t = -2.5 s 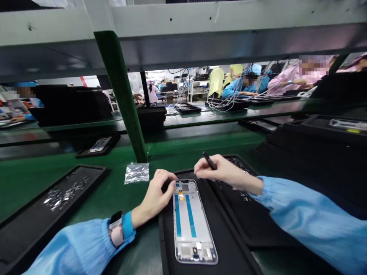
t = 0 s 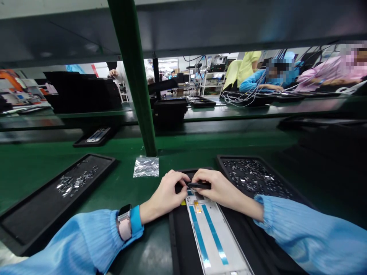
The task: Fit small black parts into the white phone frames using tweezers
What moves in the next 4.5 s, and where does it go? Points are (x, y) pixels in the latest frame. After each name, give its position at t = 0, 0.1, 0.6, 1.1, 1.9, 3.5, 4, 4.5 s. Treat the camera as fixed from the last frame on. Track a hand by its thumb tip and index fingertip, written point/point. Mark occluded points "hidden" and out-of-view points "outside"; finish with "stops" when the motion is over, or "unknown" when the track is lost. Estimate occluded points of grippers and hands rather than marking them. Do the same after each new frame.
black tweezers: (198, 186) (199, 186) (195, 190) (199, 179) (207, 174) (200, 169) (200, 170) (214, 160)
black foam tray: (212, 233) (212, 233) (212, 233) (212, 233) (212, 233) (212, 233) (212, 233) (204, 204)
white phone frame with blue strips: (212, 233) (212, 233) (212, 233) (212, 233) (212, 233) (212, 233) (212, 233) (207, 200)
left hand: (184, 188)/(190, 183) (184, 188)/(191, 183) (185, 188)/(189, 188) (183, 188)/(191, 191) (187, 190)/(190, 195) (180, 186)/(192, 188) (181, 183)/(191, 186) (205, 254)/(205, 256)
right hand: (198, 188)/(194, 188) (199, 188)/(194, 187) (194, 191)/(194, 189) (193, 184)/(196, 187) (193, 174)/(195, 182) (193, 173)/(194, 177) (192, 175)/(194, 180) (202, 160)/(203, 165)

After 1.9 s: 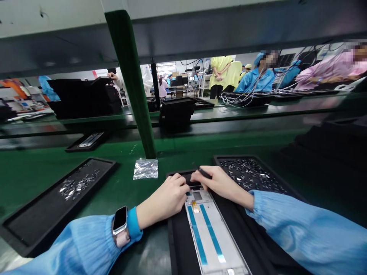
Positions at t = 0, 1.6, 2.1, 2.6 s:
black tweezers: (205, 174) (198, 170) (198, 170) (211, 160)
black foam tray: (211, 233) (211, 233) (211, 233) (203, 205)
white phone frame with blue strips: (210, 232) (210, 232) (210, 232) (202, 198)
left hand: (186, 191)/(189, 196) (179, 186)/(191, 188) (180, 184)/(190, 186) (204, 254)/(204, 255)
right hand: (191, 174)/(193, 183) (191, 173)/(193, 177) (190, 176)/(192, 180) (199, 161)/(200, 165)

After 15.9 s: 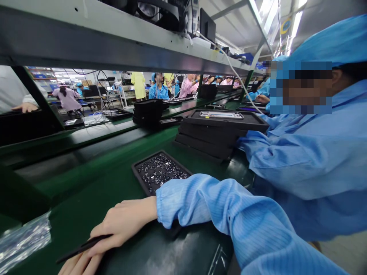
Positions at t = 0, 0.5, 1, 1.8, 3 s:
black tweezers: (84, 247) (84, 248) (89, 246) (102, 240) (101, 241)
right hand: (87, 261)/(102, 247) (85, 263)/(102, 247) (91, 260)/(99, 247) (100, 251)/(111, 245) (99, 252)/(111, 242)

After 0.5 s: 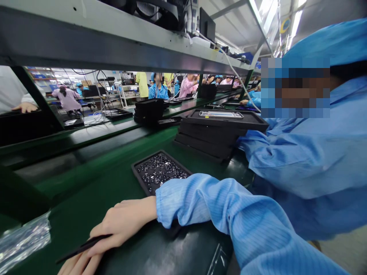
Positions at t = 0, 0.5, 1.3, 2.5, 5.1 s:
black tweezers: (84, 247) (89, 245) (102, 240) (101, 241) (163, 118)
right hand: (85, 262)/(102, 246) (91, 259)/(99, 246) (100, 250)/(111, 244) (99, 251)/(111, 241) (161, 123)/(161, 125)

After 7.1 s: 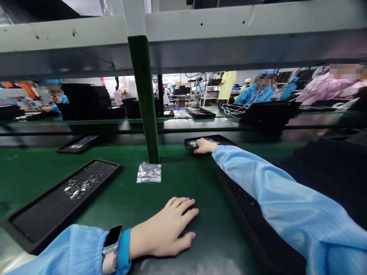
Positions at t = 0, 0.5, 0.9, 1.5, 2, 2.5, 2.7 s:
black tweezers: hidden (220, 248) (241, 226) (267, 200) (274, 200) (204, 184) (203, 186)
black foam tray: (208, 144) (190, 194) (200, 239) (208, 251) stops
white phone frame with blue strips: (198, 143) (186, 195) (197, 242) (203, 257) (203, 253) stops
left hand: (193, 238)/(201, 213) (166, 182)/(169, 180) (171, 178)/(171, 167) (176, 182)/(174, 178) (176, 181)/(175, 180) (187, 195)/(192, 198) (189, 200)/(193, 204)
right hand: (194, 149)/(197, 148) (228, 234)/(221, 233) unknown

